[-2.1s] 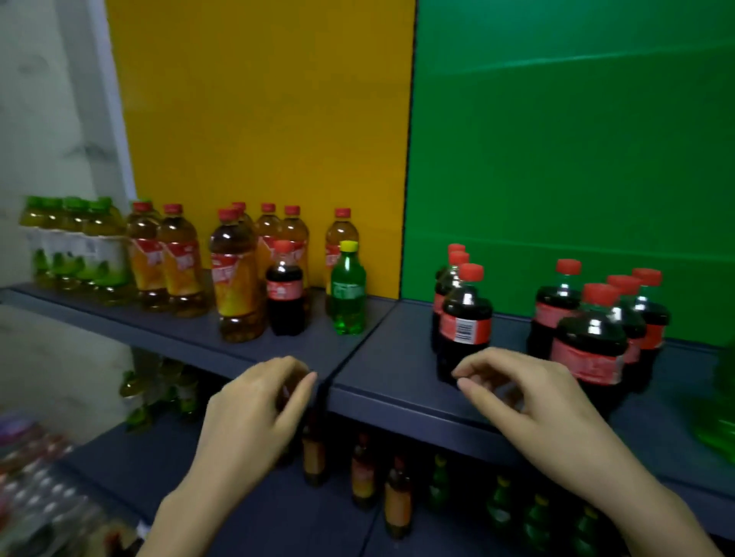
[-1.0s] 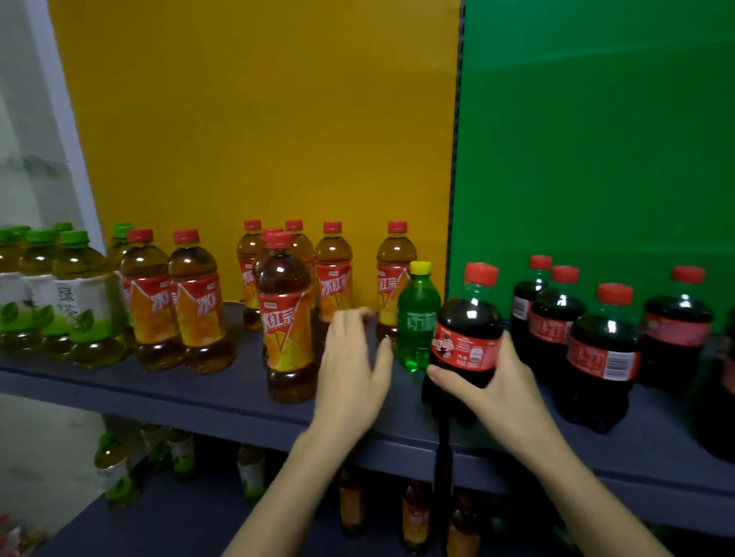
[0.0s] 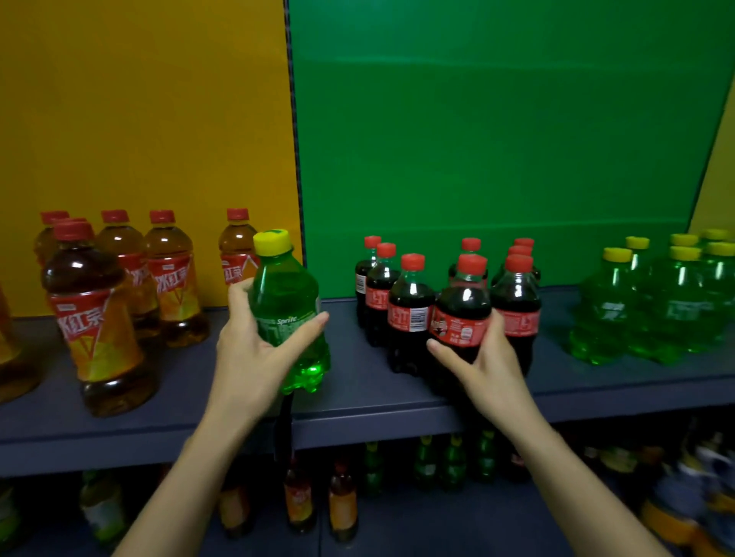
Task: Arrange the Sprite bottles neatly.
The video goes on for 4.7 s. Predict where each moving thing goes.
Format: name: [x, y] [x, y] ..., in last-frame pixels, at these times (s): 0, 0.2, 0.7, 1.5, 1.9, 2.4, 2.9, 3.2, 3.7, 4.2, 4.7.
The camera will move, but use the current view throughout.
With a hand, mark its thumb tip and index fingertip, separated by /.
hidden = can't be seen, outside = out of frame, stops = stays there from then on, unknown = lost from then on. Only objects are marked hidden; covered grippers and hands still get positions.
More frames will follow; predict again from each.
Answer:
green Sprite bottle with yellow cap: [287, 312] [331, 316] [545, 322] outside outside stops
green Sprite bottle with yellow cap: [635, 276] [635, 276] [635, 276] [635, 276] [635, 276] [635, 276] [626, 274] [582, 274] [573, 276] [571, 278] [563, 280]
green Sprite bottle with yellow cap: hidden [681, 272] [681, 272] [681, 272] [681, 272] [681, 272] [673, 270] [648, 270] [626, 270] [620, 268] [627, 269]
left hand: [335, 318]/[281, 279] [377, 328]/[320, 282] [604, 354]/[531, 290] outside outside outside/[719, 192] [634, 248]/[620, 244] [605, 240]/[572, 242] [588, 246]/[573, 240] [595, 244]/[570, 242] [588, 242]/[571, 241]
right hand: [427, 345]/[462, 303] [426, 341]/[457, 298] [526, 397]/[505, 369] outside outside outside [679, 249]/[657, 240] [649, 248]/[637, 237] [614, 246]/[617, 238] [608, 244]/[608, 241] [615, 245]/[615, 242]

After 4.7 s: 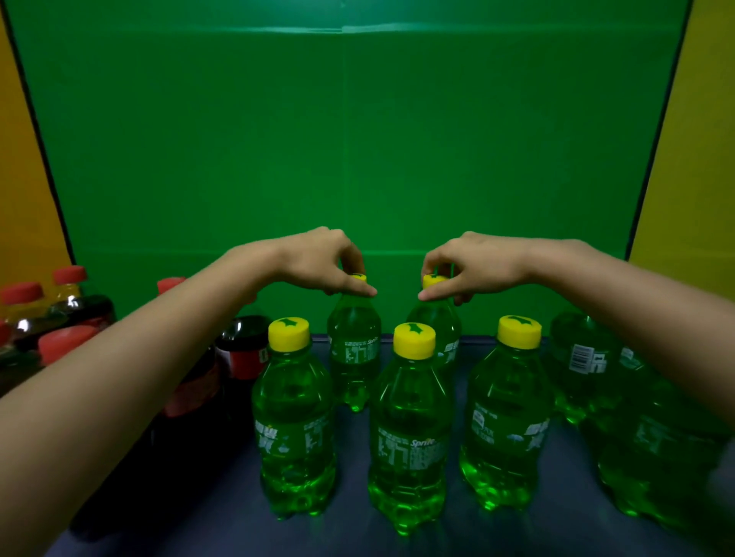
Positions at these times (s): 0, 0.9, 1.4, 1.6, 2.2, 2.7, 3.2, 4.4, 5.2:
green Sprite bottle with yellow cap: [666, 442] [666, 442] [666, 442] [666, 442] [666, 442] [666, 442] [666, 442] [666, 442] [616, 408]
green Sprite bottle with yellow cap: [506, 415] [506, 415] [506, 415] [506, 415] [506, 415] [506, 415] [506, 415] [506, 415] [518, 401]
green Sprite bottle with yellow cap: [434, 336] [434, 337] [417, 327] [418, 346] stops
green Sprite bottle with yellow cap: [580, 359] [580, 359] [580, 359] [580, 359] [580, 359] [548, 350] [512, 347] [488, 330] hidden
green Sprite bottle with yellow cap: [628, 362] [628, 362] [628, 362] [628, 362] [628, 362] [625, 339] [579, 341] [541, 350] [608, 356]
left hand: [374, 290]/[362, 286] [373, 295]/[376, 279] [370, 297]/[372, 281] [402, 267]/[403, 253] [595, 283]/[608, 257] [565, 292]/[523, 287] [530, 300]/[525, 288] [490, 290]/[493, 264] [533, 342]/[545, 323]
right hand: [414, 299]/[425, 292] [413, 302]/[424, 292] [419, 277]/[420, 260] [546, 237]/[532, 230] [640, 283]/[621, 269] [622, 294]/[611, 286] [575, 291]/[573, 283] [533, 277]/[526, 277] [622, 334]/[616, 322]

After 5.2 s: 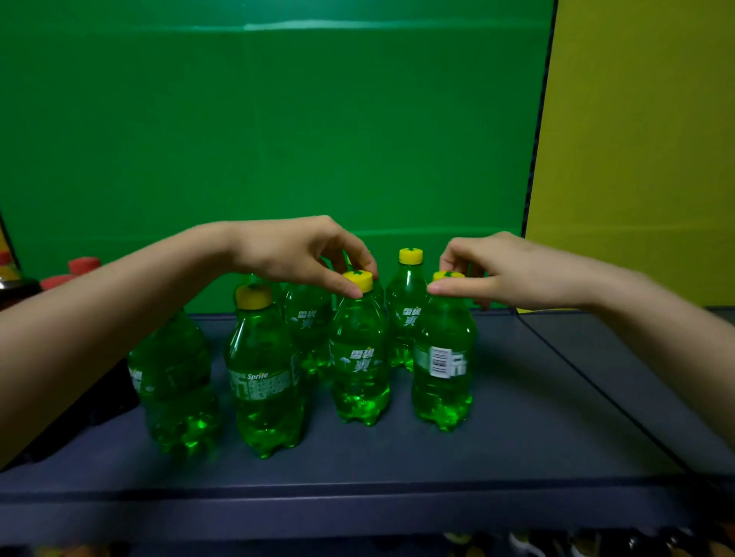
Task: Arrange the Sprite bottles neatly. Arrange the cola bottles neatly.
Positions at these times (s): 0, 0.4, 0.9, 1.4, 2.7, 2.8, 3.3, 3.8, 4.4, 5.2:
green Sprite bottle with yellow cap: [443, 351] [434, 343] [427, 340] [425, 337] [494, 338] stops
green Sprite bottle with yellow cap: [175, 379] [175, 379] [175, 379] [175, 379] [173, 370] [173, 369] [206, 352] [219, 346] [223, 345] [232, 340]
green Sprite bottle with yellow cap: [264, 371] [264, 371] [264, 371] [264, 371] [256, 372] [241, 373] [284, 355] [286, 347] [280, 344] [278, 340]
left hand: [364, 296]/[383, 283] [374, 292]/[392, 274] [370, 288]/[386, 268] [371, 288]/[387, 268] [147, 281]/[182, 279] [154, 296]/[191, 289] [207, 296]/[214, 287] [225, 291]/[236, 283] [224, 288]/[239, 274] [245, 282]/[251, 265]
right hand: [425, 286]/[441, 280] [409, 272]/[440, 270] [411, 275]/[417, 271] [415, 281]/[409, 271] [240, 283]/[244, 277] [218, 295]/[228, 278] [252, 292]/[297, 278] [263, 285]/[285, 276] [267, 288]/[274, 274] [273, 288]/[282, 267]

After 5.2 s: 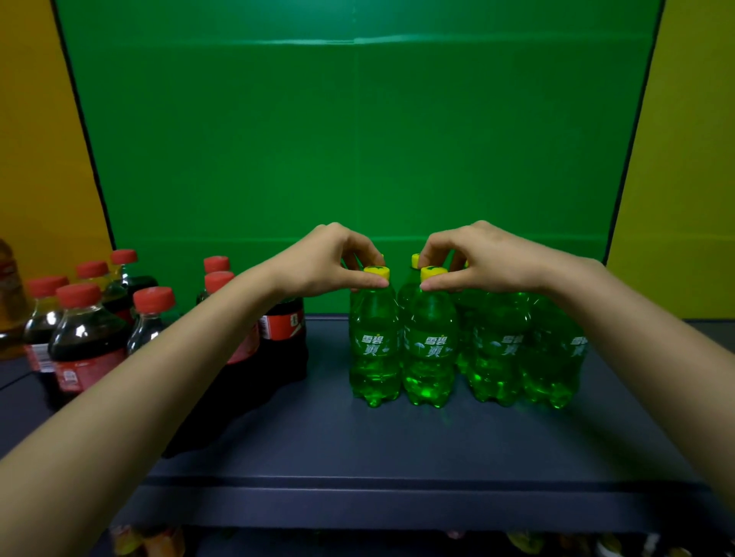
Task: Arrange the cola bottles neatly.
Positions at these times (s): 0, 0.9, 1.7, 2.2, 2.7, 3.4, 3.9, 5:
green Sprite bottle with yellow cap: [374, 338] [340, 339] hidden hidden hidden hidden hidden hidden
green Sprite bottle with yellow cap: [430, 338] [363, 343] hidden hidden hidden hidden hidden hidden
small cola bottle with red cap: [99, 292] [99, 292] [99, 292] [91, 300] [109, 300] [119, 298] [133, 294] [133, 301]
small cola bottle with red cap: [131, 287] [131, 287] [147, 297] [181, 297] [170, 303] [176, 304] [189, 304] [195, 311]
small cola bottle with red cap: hidden [198, 293] [207, 313] [214, 311] stops
left hand: [389, 282]/[385, 266] [123, 253]/[137, 251] [150, 259]/[160, 261] [92, 270]/[127, 268] [126, 267]/[112, 266] [117, 263]/[133, 255] [127, 265]/[146, 252] [175, 249]/[200, 239]
right hand: [418, 288]/[417, 269] [237, 262]/[240, 245] [187, 258]/[202, 260] [162, 270]/[169, 264] [141, 270]/[160, 264] [148, 270]/[156, 263] [153, 269]/[165, 262] [230, 252]/[241, 250]

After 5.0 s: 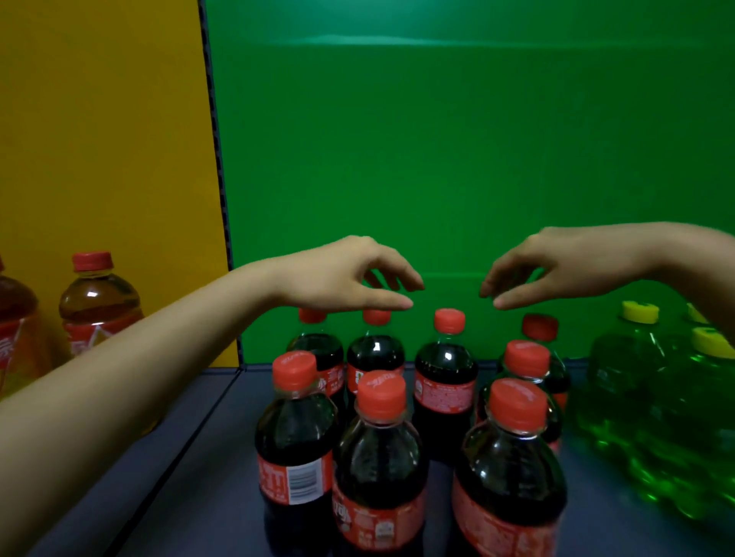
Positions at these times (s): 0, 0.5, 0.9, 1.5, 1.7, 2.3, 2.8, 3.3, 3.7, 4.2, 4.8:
small cola bottle with red cap: [446, 385] [437, 372] [434, 370] [445, 371] [452, 371] [448, 381] stops
small cola bottle with red cap: [542, 373] [509, 364] [499, 362] [505, 361] [518, 360] [516, 366] stops
small cola bottle with red cap: [509, 494] [509, 494] [509, 494] [509, 494] [509, 494] [509, 494] [506, 493] [480, 435] [485, 437] [490, 442] [487, 442]
small cola bottle with red cap: [524, 413] [524, 413] [524, 413] [524, 413] [524, 413] [524, 413] [558, 442] [573, 441] [576, 442] [575, 444] [580, 452]
left hand: [415, 305]/[425, 287] [449, 322]/[426, 309] [444, 322]/[443, 310] [452, 325]/[450, 313] [456, 325]/[453, 312] [456, 305]/[450, 289] [561, 394]/[516, 395] [523, 364]/[483, 352] [517, 361]/[500, 347] [512, 371]/[507, 349] [511, 370]/[503, 346]
right hand: [486, 308]/[469, 299] [502, 337]/[500, 329] [487, 328]/[494, 324] [493, 333]/[496, 320] [491, 331]/[515, 318] [489, 313]/[484, 299] [561, 386]/[537, 364] [562, 373]/[539, 347] [566, 372]/[539, 349] [575, 380]/[536, 351] [568, 386]/[548, 361]

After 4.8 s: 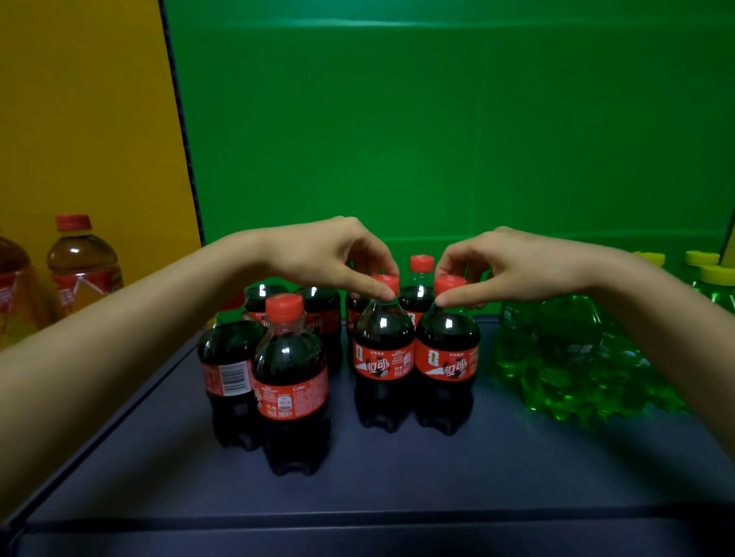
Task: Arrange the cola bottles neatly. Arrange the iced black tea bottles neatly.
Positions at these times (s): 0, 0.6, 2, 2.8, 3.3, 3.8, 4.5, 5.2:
small cola bottle with red cap: [291, 385] [291, 385] [299, 358] [304, 357] [304, 356] [308, 352] [234, 363] hidden
small cola bottle with red cap: [233, 372] [233, 372] [241, 357] [251, 354] [250, 353] [251, 352] [239, 356] [239, 356]
small cola bottle with red cap: [384, 355] [385, 355] [366, 361] [366, 361] [366, 361] [366, 361] [366, 361] hidden
left hand: [395, 294]/[402, 282] [393, 285]/[399, 270] [233, 289]/[250, 279] [253, 305]/[254, 289] [254, 310]/[254, 291] [256, 309]/[252, 288] outside outside
right hand: [430, 302]/[434, 291] [433, 294]/[422, 275] [284, 309]/[276, 286] [292, 307]/[281, 285] [293, 305]/[282, 284] [298, 301]/[295, 275] [69, 313]/[62, 314] outside

